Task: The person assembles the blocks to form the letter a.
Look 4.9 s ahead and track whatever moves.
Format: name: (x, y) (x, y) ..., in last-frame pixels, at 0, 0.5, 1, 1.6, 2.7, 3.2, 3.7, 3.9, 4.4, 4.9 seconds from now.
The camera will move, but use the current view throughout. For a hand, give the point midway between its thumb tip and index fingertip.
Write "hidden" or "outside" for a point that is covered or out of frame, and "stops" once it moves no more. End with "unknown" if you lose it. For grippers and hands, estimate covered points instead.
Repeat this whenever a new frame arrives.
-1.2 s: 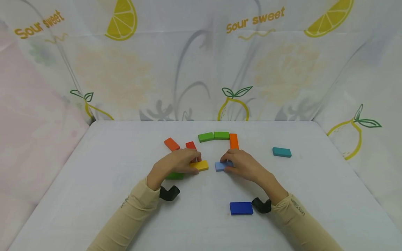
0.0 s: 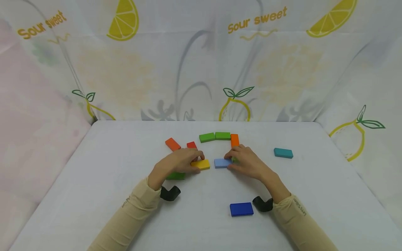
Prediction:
long yellow block: (200, 165) (202, 163) (204, 161) (209, 160) (216, 161) stops
left hand: (197, 167) (197, 166) (200, 163) (204, 163) (222, 172) (216, 165) (212, 163) stops
right hand: (223, 165) (224, 162) (226, 161) (235, 151) (235, 155) (237, 157) (236, 160) (237, 160) (236, 159) (231, 160)

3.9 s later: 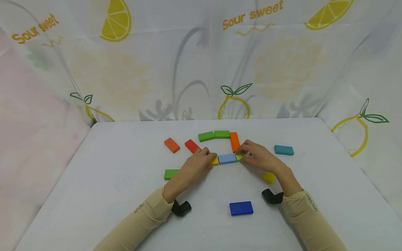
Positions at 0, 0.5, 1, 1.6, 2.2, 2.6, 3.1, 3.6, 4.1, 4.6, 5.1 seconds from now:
left hand: (211, 162) (212, 162) (212, 161) (211, 161) (211, 160) (208, 156) (191, 167) (180, 174) (178, 176) (180, 171) (189, 153)
right hand: (236, 159) (235, 158) (230, 159) (230, 159) (230, 159) (231, 157) (240, 157) (251, 165) (256, 171) (252, 175) (243, 187)

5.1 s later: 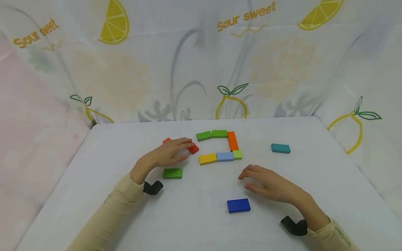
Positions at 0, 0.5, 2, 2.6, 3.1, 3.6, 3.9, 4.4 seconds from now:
dark blue block: (239, 206) (239, 206) (238, 205) (231, 204) (228, 202) (226, 200) (224, 197) (221, 194)
red block: (193, 149) (190, 148) (191, 164) stops
left hand: (187, 152) (185, 157) (184, 172) (186, 174) stops
right hand: (240, 185) (234, 202) (238, 207) (228, 207) (226, 206) (223, 203) (221, 201) (218, 198)

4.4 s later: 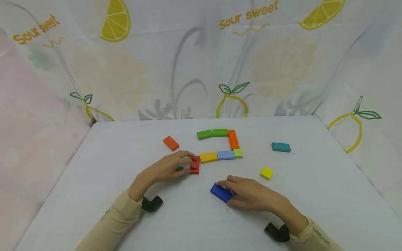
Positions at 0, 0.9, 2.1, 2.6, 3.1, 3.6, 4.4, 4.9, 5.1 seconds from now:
dark blue block: (222, 192) (216, 189) (212, 185) (210, 184) (209, 182) stops
right hand: (219, 196) (214, 193) (210, 189) (208, 187) (206, 186) stops

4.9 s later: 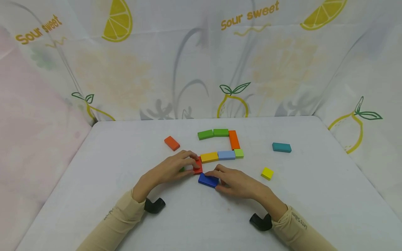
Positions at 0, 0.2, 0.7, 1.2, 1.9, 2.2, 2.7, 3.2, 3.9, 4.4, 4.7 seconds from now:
long green block: (182, 169) (182, 169) (182, 169) (182, 169) (182, 169) (178, 172) (178, 173) (178, 176) (180, 182) (183, 192) (185, 196)
left hand: (192, 173) (193, 172) (193, 170) (186, 166) (177, 173) (175, 174) (175, 174) (175, 177) (176, 185) (179, 194) (180, 199)
right hand: (207, 184) (207, 184) (208, 183) (211, 181) (219, 180) (223, 177) (235, 166) (258, 149) (272, 147) (275, 148) (275, 150)

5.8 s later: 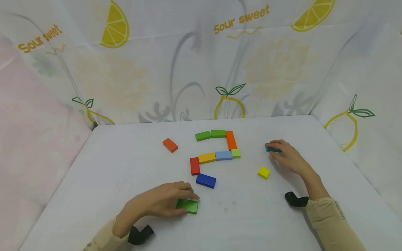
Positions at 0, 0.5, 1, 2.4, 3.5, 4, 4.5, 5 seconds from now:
long green block: (188, 206) (193, 210) (205, 211) (221, 204) (227, 195) (226, 188) (226, 186) (226, 185)
teal block: (273, 148) (268, 150) (263, 151) (261, 151) (261, 152) (259, 153) stops
left hand: (188, 208) (191, 214) (202, 216) (218, 210) (222, 199) (221, 193) (221, 191) (221, 190)
right hand: (266, 151) (261, 153) (257, 155) (262, 150) (261, 149) (259, 151) (258, 151) (256, 153)

